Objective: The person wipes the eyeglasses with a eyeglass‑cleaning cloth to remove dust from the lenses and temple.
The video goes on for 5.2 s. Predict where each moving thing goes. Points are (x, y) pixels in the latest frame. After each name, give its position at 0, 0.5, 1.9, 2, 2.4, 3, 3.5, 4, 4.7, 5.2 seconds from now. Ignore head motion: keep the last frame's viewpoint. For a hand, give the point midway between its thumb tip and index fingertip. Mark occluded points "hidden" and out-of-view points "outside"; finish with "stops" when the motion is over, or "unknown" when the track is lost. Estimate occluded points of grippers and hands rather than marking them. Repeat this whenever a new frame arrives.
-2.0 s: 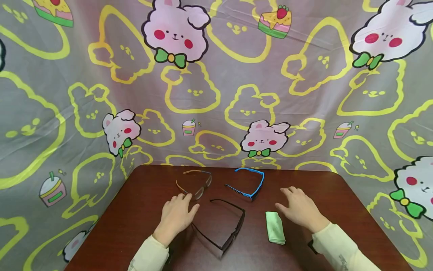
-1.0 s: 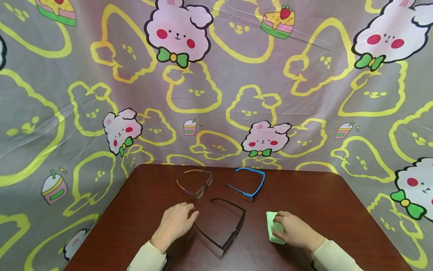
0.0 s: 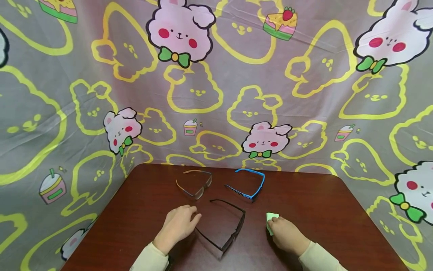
black sunglasses: (231, 230) (231, 230) (231, 230) (231, 230) (231, 230) (233, 229) (234, 227) (232, 221) (229, 209) (230, 199)
light green cleaning cloth: (273, 223) (271, 219) (271, 210) (271, 210) (271, 210) (272, 212) (271, 212) (270, 213) (269, 213) (267, 211)
left hand: (199, 214) (202, 223) (221, 253) (221, 253) (220, 253) (220, 250) (227, 241) (228, 230) (220, 209) (210, 202)
right hand: (274, 233) (274, 227) (275, 212) (275, 211) (274, 211) (276, 213) (272, 211) (271, 211) (269, 212) (268, 209)

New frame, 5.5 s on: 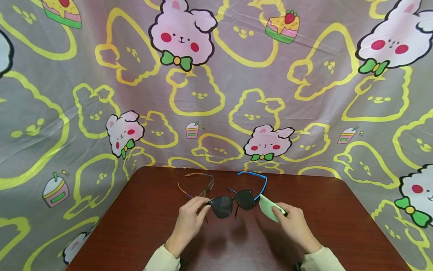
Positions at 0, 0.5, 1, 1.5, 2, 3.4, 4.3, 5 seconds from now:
light green cleaning cloth: (270, 208) (268, 201) (264, 199) (263, 197) (256, 196) (249, 201) (243, 202) (243, 204)
left hand: (211, 205) (212, 206) (214, 207) (213, 207) (214, 208) (215, 205) (218, 205) (221, 205)
right hand: (271, 207) (270, 201) (262, 198) (260, 199) (258, 202) (249, 209) (242, 211) (241, 213)

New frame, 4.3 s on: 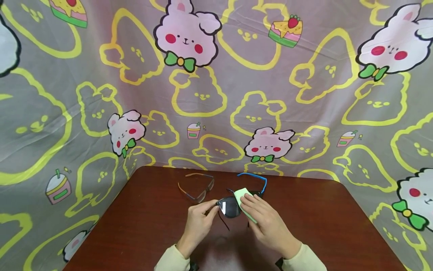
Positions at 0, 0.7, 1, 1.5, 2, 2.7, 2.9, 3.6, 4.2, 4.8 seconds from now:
light green cleaning cloth: (244, 202) (244, 204) (242, 203) (241, 203) (240, 206) (237, 208) (237, 209) (239, 208) (242, 204) (248, 202)
right hand: (243, 211) (242, 213) (239, 213) (239, 212) (238, 214) (235, 217) (235, 218) (240, 220) (247, 217) (255, 213)

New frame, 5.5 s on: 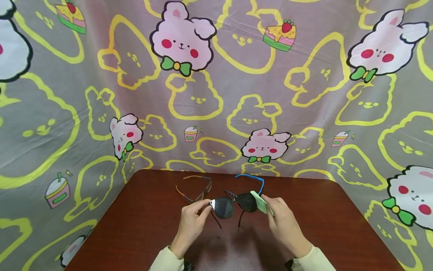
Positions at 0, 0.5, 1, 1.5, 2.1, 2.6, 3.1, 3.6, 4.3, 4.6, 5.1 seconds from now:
black sunglasses: (235, 204) (237, 207) (240, 209) (239, 209) (237, 210) (238, 209) (238, 209) (240, 209) (240, 209) (242, 210) (244, 211)
left hand: (212, 204) (213, 207) (217, 207) (215, 205) (214, 204) (215, 205) (217, 206) (221, 206) (223, 208) (224, 209) (227, 211)

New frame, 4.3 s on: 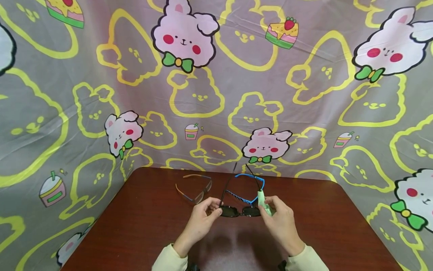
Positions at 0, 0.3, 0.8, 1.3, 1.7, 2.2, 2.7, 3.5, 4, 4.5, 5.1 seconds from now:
black sunglasses: (240, 209) (242, 211) (244, 212) (245, 211) (244, 211) (245, 212) (245, 216) (246, 220) (245, 225) (244, 226) (244, 230)
light green cleaning cloth: (263, 202) (265, 204) (267, 202) (268, 201) (267, 200) (268, 204) (268, 205) (272, 206) (275, 204) (276, 202) (278, 200)
left hand: (222, 208) (224, 210) (227, 211) (227, 212) (227, 214) (228, 214) (228, 217) (228, 222) (227, 224) (228, 225) (229, 228)
right hand: (262, 206) (262, 207) (263, 205) (264, 204) (265, 205) (268, 200) (268, 198) (272, 197) (275, 195) (277, 194) (279, 192)

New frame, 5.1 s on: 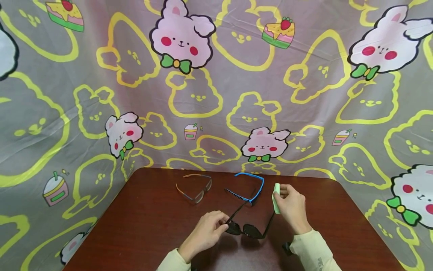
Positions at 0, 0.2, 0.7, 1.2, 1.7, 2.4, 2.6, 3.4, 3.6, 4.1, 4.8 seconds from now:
black sunglasses: (244, 227) (244, 230) (238, 212) (236, 207) (238, 204) (239, 204) (240, 203) stops
light green cleaning cloth: (277, 198) (279, 196) (279, 193) (265, 197) (263, 198) (255, 201) (252, 201) stops
left hand: (229, 226) (229, 227) (221, 215) (219, 209) (221, 208) (221, 208) (222, 209) stops
right hand: (278, 190) (281, 187) (280, 189) (266, 198) (261, 199) (258, 205) (257, 206) (259, 211) (255, 210) stops

